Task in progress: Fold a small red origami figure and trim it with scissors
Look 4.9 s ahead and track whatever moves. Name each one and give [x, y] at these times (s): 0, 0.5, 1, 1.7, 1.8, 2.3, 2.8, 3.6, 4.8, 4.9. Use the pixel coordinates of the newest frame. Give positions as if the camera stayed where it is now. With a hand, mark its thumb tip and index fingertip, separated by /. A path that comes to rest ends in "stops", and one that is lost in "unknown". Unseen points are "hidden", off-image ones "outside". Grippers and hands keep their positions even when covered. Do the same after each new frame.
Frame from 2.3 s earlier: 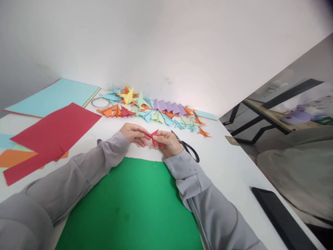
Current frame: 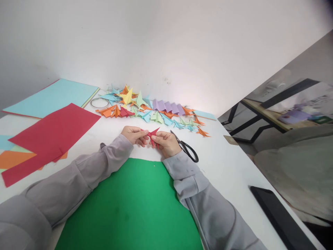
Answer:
left hand: [152, 131]/[147, 137] [151, 131]/[147, 135] [150, 130]/[147, 135] [143, 123]/[145, 132] [144, 124]/[144, 132] [143, 128]/[144, 133] [146, 125]/[144, 133] [154, 135]/[148, 142] [152, 138]/[147, 138] [152, 138]/[148, 139]

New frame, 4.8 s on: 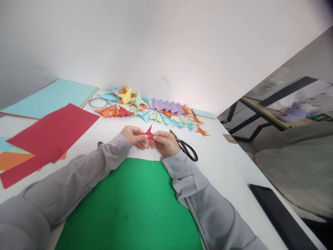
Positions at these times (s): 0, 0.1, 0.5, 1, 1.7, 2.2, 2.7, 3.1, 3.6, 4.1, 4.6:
left hand: [151, 137]/[146, 138] [151, 138]/[147, 138] [150, 138]/[147, 139] [148, 138]/[147, 139] [153, 141]/[147, 141] [154, 135]/[147, 141] [144, 123]/[147, 138] [149, 129]/[145, 133] [144, 126]/[144, 134] [147, 129]/[145, 136] [152, 132]/[146, 138]

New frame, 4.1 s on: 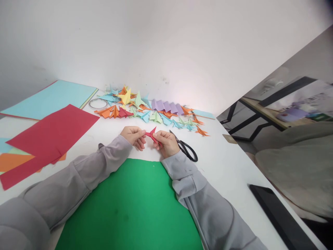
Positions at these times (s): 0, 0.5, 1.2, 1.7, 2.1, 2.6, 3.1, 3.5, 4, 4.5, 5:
left hand: [147, 130]/[145, 136] [152, 133]/[146, 139] [153, 137]/[146, 139] [151, 136]/[144, 137] [149, 135]/[144, 139] [152, 136]/[145, 139] [148, 129]/[146, 139] [149, 131]/[145, 135] [149, 134]/[141, 136] stops
right hand: [152, 133]/[155, 140] [150, 136]/[152, 141] [149, 135]/[149, 144] [147, 135]/[148, 143] [149, 133]/[148, 140] [151, 133]/[148, 143] [150, 131]/[150, 143] [151, 131]/[149, 142] [149, 134]/[147, 142] [149, 132]/[148, 145] [143, 140]/[142, 146]

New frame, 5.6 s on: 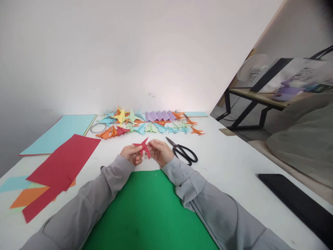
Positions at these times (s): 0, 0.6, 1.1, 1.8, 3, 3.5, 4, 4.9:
small red origami crane: [144, 147] [148, 150] [143, 149] [145, 149] [143, 150] stops
left hand: [143, 146]/[140, 152] [147, 146]/[143, 158] [138, 142]/[139, 144] [146, 150]/[142, 150] [145, 150]/[143, 147] [146, 150]/[144, 148] [144, 146]/[146, 147] [146, 152]/[144, 149]
right hand: [149, 141]/[146, 147] [146, 150]/[144, 146] [142, 153]/[143, 153] [143, 151]/[145, 150] [144, 151]/[147, 148] [144, 150]/[149, 149] [145, 152]/[148, 150] [144, 151]/[145, 152]

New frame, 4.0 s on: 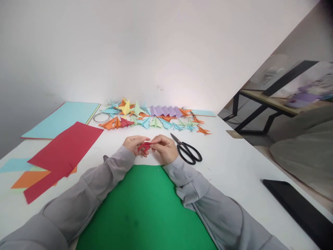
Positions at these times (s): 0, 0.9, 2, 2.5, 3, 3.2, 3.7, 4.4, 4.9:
left hand: [149, 140]/[150, 141] [151, 146]/[148, 143] [150, 143]/[147, 142] [150, 144]/[147, 142] [151, 143]/[149, 146] [149, 140]/[145, 144] [151, 141]/[146, 145] stops

